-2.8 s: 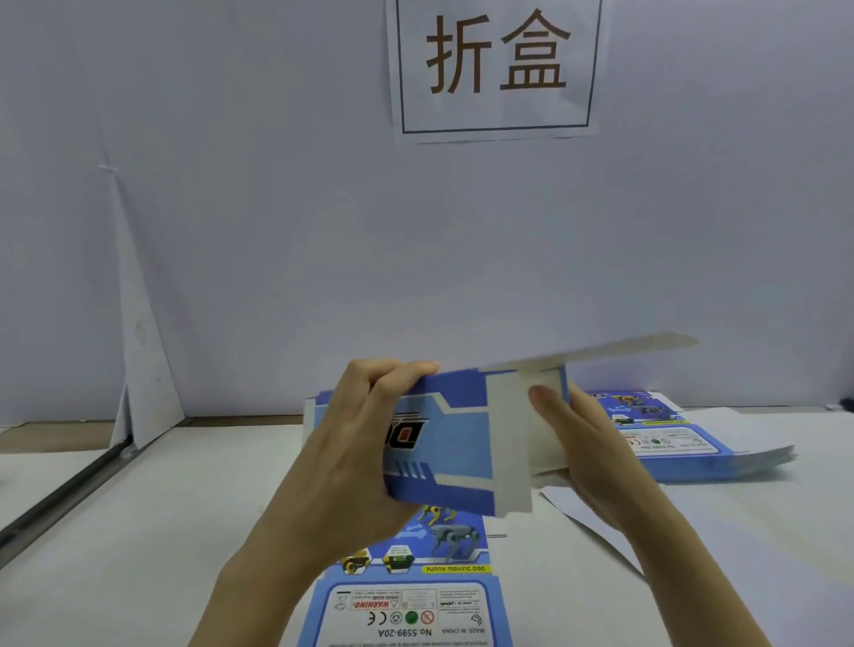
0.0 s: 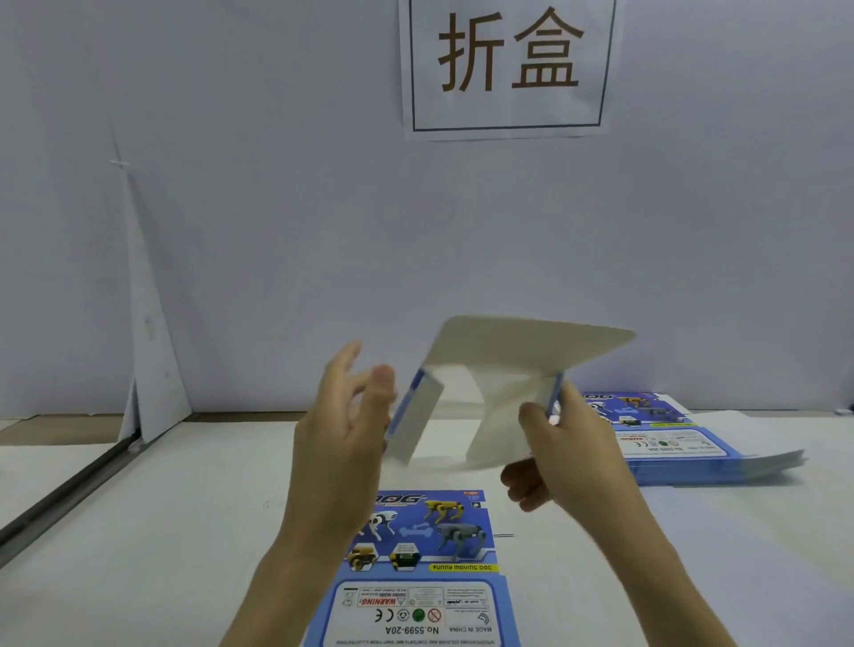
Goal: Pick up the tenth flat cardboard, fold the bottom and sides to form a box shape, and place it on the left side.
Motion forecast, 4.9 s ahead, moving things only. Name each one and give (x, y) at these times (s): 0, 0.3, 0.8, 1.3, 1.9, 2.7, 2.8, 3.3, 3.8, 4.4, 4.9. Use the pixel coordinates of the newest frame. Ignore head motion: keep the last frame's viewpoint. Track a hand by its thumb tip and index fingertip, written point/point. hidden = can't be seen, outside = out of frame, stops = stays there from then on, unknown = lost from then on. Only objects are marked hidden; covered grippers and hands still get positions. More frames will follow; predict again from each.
blue toy-dog cardboard box: (478, 400) (447, 381) (474, 372) (454, 385) (413, 394) (417, 411) (419, 414) (398, 418) (407, 421) (403, 412) (402, 410)
left hand: (394, 365)/(376, 333) (511, 483)/(421, 341) (472, 434)/(441, 365) (451, 482)/(370, 315) (444, 483)/(390, 323) (461, 497)/(423, 345) (468, 493)/(431, 348) (474, 491)/(431, 342) (472, 492)/(432, 343) (468, 481)/(416, 334) (473, 470)/(383, 320)
right hand: (532, 413)/(525, 419) (497, 402)/(499, 447) (524, 383)/(512, 384) (535, 365)/(500, 359) (558, 375)/(569, 348) (564, 360)/(535, 366) (545, 360)/(519, 349) (478, 401)/(476, 319) (460, 430)/(467, 330) (443, 428)/(451, 338) (430, 471)/(443, 349)

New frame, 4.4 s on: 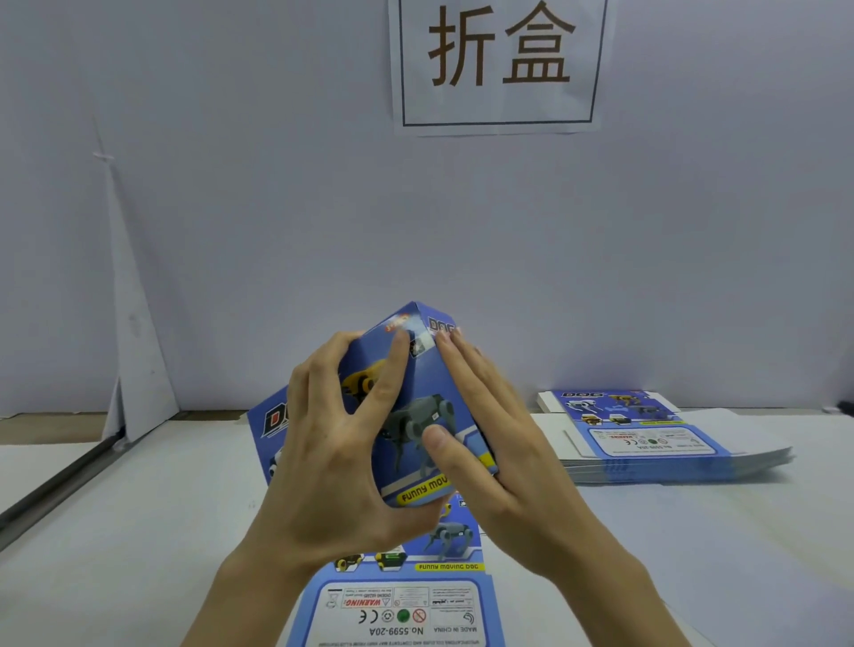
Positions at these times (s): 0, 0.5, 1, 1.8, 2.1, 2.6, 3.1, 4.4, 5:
blue toy-dog cardboard box: (384, 411) (384, 408) (370, 426) (456, 482) (449, 492) (447, 485) (434, 480) (437, 508) (442, 506)
left hand: (451, 481)/(399, 331) (456, 469)/(366, 317) (456, 491)/(408, 348) (421, 518)/(406, 398) (416, 525)/(401, 417) (421, 516)/(402, 410) (367, 455)/(365, 391) (445, 501)/(408, 439) (446, 498)/(412, 436)
right hand: (425, 427)/(434, 335) (411, 471)/(425, 346) (387, 460)/(462, 336) (526, 371)/(489, 377) (518, 392)/(481, 402) (541, 386)/(527, 358) (500, 422)/(486, 396) (461, 452)/(466, 461) (463, 331)/(446, 326)

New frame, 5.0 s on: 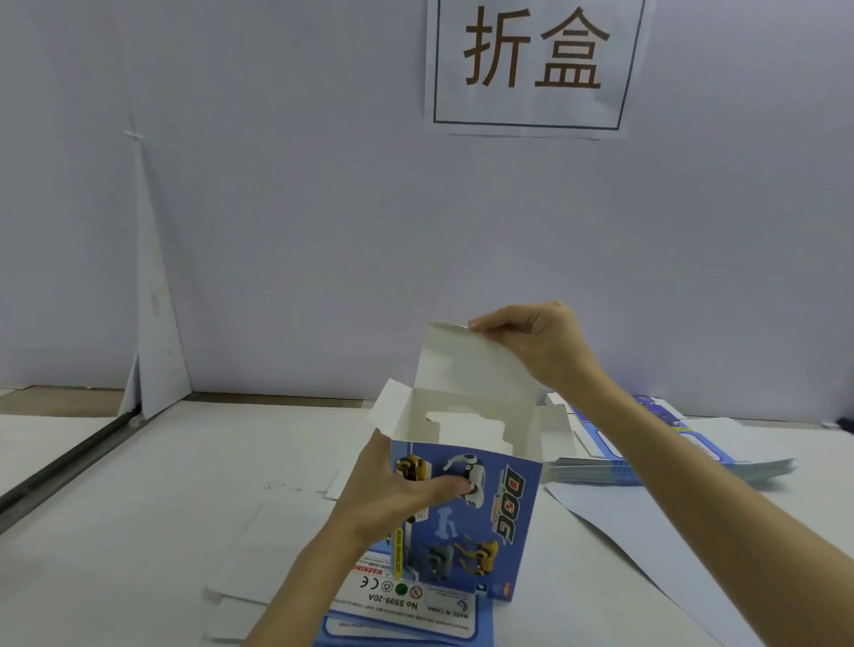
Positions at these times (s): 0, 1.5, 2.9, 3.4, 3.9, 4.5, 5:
blue toy-dog cardboard box: (464, 494) (483, 469) (432, 367) (459, 375) (481, 375) (123, 275) (40, 376)
blue toy-dog cardboard box: (380, 579) (380, 579) (380, 579) (380, 579) (380, 579) (380, 579) (415, 554)
left hand: (472, 486)/(435, 426) (480, 502)/(429, 439) (414, 390)/(418, 414) (440, 406)/(428, 376) (437, 440)/(404, 375) (117, 292)/(114, 292) (434, 615)/(439, 553)
right hand: (490, 327)/(474, 321) (511, 475)/(512, 444) (482, 390)/(483, 353) (480, 447)/(498, 365) (479, 457)/(485, 417) (452, 416)/(432, 410) (425, 520)/(428, 529)

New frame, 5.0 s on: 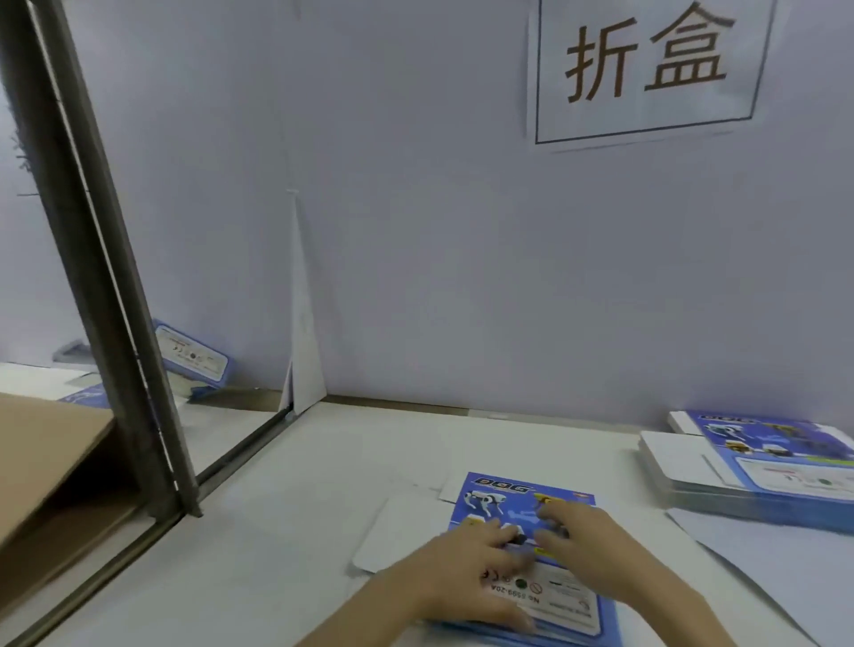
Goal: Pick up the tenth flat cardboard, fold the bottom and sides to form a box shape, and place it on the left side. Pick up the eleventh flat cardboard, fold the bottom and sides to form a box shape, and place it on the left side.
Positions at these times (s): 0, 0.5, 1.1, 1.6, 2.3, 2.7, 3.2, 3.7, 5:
blue toy-dog cardboard box: (523, 550) (509, 493) (545, 344) (553, 415) (544, 423) (569, 359) (584, 357) (522, 356) (535, 383)
left hand: (543, 616)/(547, 560) (487, 538)/(504, 502) (605, 407)/(554, 357) (540, 409)/(547, 407) (586, 462)/(529, 371) (538, 457)/(486, 385) (545, 425)/(550, 415) (575, 392)/(559, 368) (551, 427)/(490, 358)
right hand: (532, 525)/(535, 536) (621, 420)/(609, 407) (566, 415)/(553, 382) (534, 477)/(528, 401) (563, 450)/(559, 419) (577, 431)/(600, 353) (593, 430)/(631, 359) (513, 438)/(511, 386) (612, 417)/(574, 406)

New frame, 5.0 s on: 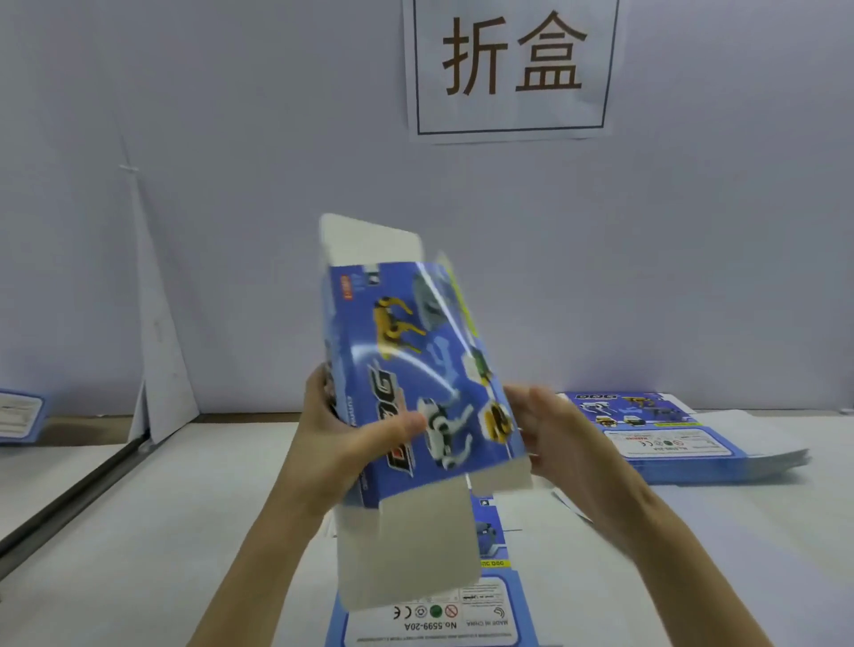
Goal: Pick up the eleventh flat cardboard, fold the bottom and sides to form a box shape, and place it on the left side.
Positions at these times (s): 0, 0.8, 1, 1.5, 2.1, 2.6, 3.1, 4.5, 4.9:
blue toy-dog cardboard box: (416, 387) (428, 458) (451, 449) (449, 428) (453, 426) (460, 387) (481, 403) (484, 410) (494, 410)
left hand: (436, 433)/(373, 361) (393, 438)/(443, 409) (420, 428)/(435, 395) (403, 416)/(378, 398) (403, 407)/(379, 384) (462, 465)/(391, 340) (459, 480)/(426, 374) (480, 488)/(437, 371) (454, 446)/(442, 372)
right hand: (495, 416)/(461, 405) (448, 437)/(465, 401) (476, 410)/(476, 426) (512, 396)/(497, 407) (515, 399)/(509, 395) (607, 345)/(508, 352) (578, 369)/(528, 370) (553, 408)/(566, 445) (552, 433)/(589, 429)

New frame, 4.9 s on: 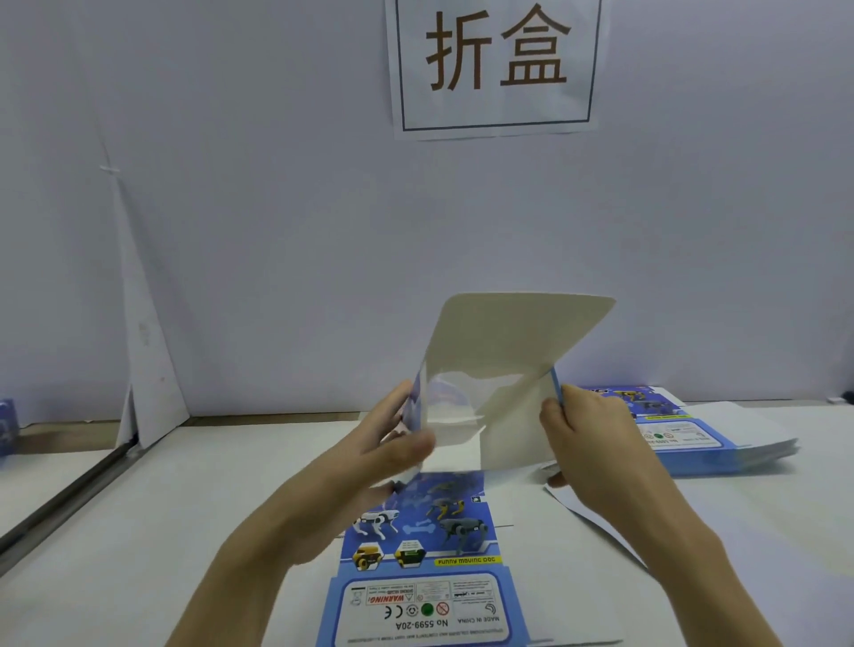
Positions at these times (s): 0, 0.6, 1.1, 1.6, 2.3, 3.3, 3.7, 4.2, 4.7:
blue toy-dog cardboard box: (480, 407) (448, 420) (469, 401) (446, 387) (458, 413) (411, 413) (405, 411) (398, 412) (384, 423)
left hand: (436, 444)/(428, 370) (375, 399)/(386, 427) (385, 362)/(359, 324) (456, 435)/(420, 354) (481, 501)/(415, 335) (463, 501)/(411, 340) (452, 499)/(402, 337) (451, 487)/(398, 340) (464, 489)/(412, 343)
right hand: (540, 429)/(575, 424) (509, 399)/(516, 426) (514, 413)/(509, 391) (489, 393)/(482, 445) (509, 413)/(493, 413) (599, 339)/(558, 328) (555, 366)/(528, 362) (529, 357)/(502, 367) (466, 388)/(456, 331)

